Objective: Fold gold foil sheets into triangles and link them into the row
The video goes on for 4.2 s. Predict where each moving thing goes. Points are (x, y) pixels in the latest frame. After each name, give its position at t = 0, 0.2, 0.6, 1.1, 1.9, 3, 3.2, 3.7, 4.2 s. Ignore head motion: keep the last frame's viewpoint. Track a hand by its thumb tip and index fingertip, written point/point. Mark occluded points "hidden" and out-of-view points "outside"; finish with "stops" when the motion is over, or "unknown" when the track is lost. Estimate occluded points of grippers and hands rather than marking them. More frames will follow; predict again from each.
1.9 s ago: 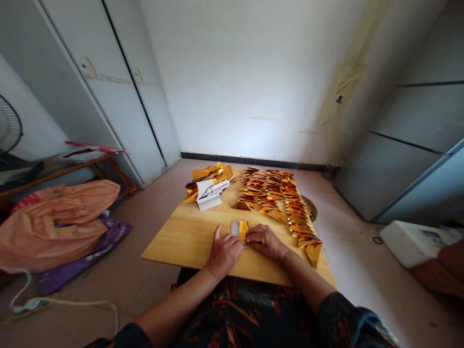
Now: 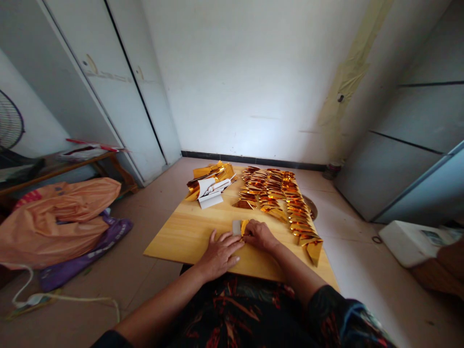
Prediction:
left hand: (238, 257)/(246, 243) (238, 258)/(246, 245) (239, 259)/(248, 245) (235, 250)/(241, 244) (229, 238)/(234, 237) (232, 237)/(232, 238) (233, 236)/(232, 238) (230, 238)/(236, 234) (230, 244)/(238, 236)

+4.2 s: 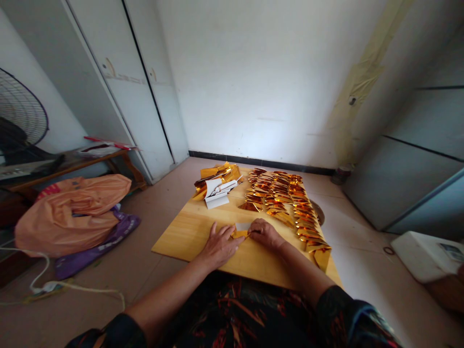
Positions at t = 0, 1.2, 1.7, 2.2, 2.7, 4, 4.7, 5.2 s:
left hand: (235, 246)/(244, 238) (239, 255)/(241, 242) (244, 255)/(246, 238) (239, 251)/(244, 239) (235, 254)/(242, 238) (233, 237)/(236, 235) stops
right hand: (249, 234)/(248, 236) (249, 229)/(249, 231) (249, 231)/(249, 230) (247, 231)/(248, 229) (246, 232)/(242, 236) (243, 243)/(238, 245) (244, 238)/(243, 242) (248, 238)/(242, 239)

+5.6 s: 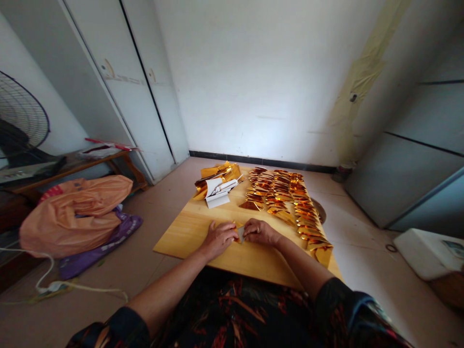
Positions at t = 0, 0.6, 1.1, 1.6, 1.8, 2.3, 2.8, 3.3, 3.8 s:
left hand: (231, 238)/(238, 241) (231, 240)/(240, 241) (227, 247)/(241, 244) stops

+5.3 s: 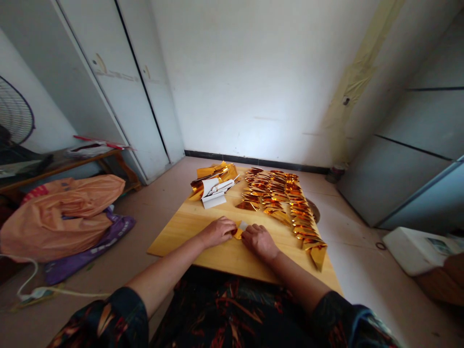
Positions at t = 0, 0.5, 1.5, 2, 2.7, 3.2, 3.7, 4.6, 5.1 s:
right hand: (243, 237)/(244, 239) (236, 246)/(243, 243) (242, 244)/(242, 245) (248, 239)/(247, 243) (251, 229)/(250, 231) (253, 229)/(252, 230) (252, 228)/(252, 229) (249, 229)/(244, 229) (241, 229)/(247, 227)

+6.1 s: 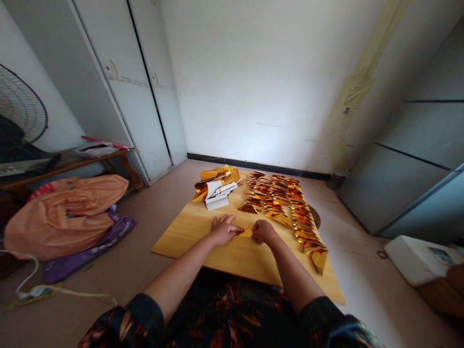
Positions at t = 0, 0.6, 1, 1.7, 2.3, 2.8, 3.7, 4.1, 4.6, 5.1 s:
left hand: (235, 233)/(243, 230) (238, 237)/(242, 231) (241, 232)/(244, 235) (229, 244)/(236, 244) (233, 241)/(237, 242) (243, 233)/(245, 235) (243, 235)/(247, 233) (244, 237)/(247, 229) (243, 234)/(247, 230) (243, 232)/(245, 231)
right hand: (256, 238)/(252, 234) (251, 236)/(247, 234) (248, 229)/(245, 230) (235, 233)/(241, 225) (243, 229)/(243, 227) (253, 230)/(249, 232) (259, 238)/(258, 247) (254, 236)/(250, 235) (254, 234)/(249, 229) (250, 232)/(249, 233)

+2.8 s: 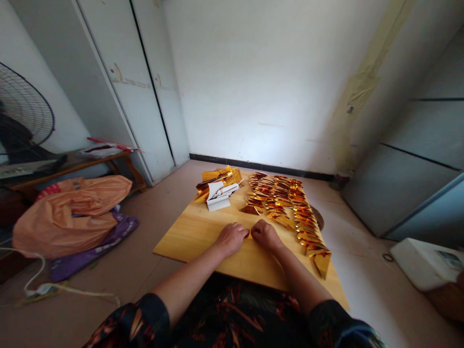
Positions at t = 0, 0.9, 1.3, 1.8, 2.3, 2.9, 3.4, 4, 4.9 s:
gold foil sheet: (248, 234) (251, 236) (249, 233) (249, 233) (248, 233) (245, 225) stops
left hand: (244, 235)/(247, 237) (245, 236)/(248, 235) (245, 239)/(249, 230) (245, 236)/(248, 232) (245, 233)/(246, 232) (241, 226)/(245, 219) (244, 229)/(247, 216) (243, 231)/(246, 214) (241, 226)/(241, 212)
right hand: (254, 232)/(251, 234) (261, 240)/(259, 249) (255, 238)/(252, 237) (256, 235)/(250, 231) (251, 234)/(251, 234) (251, 229)/(252, 233) stops

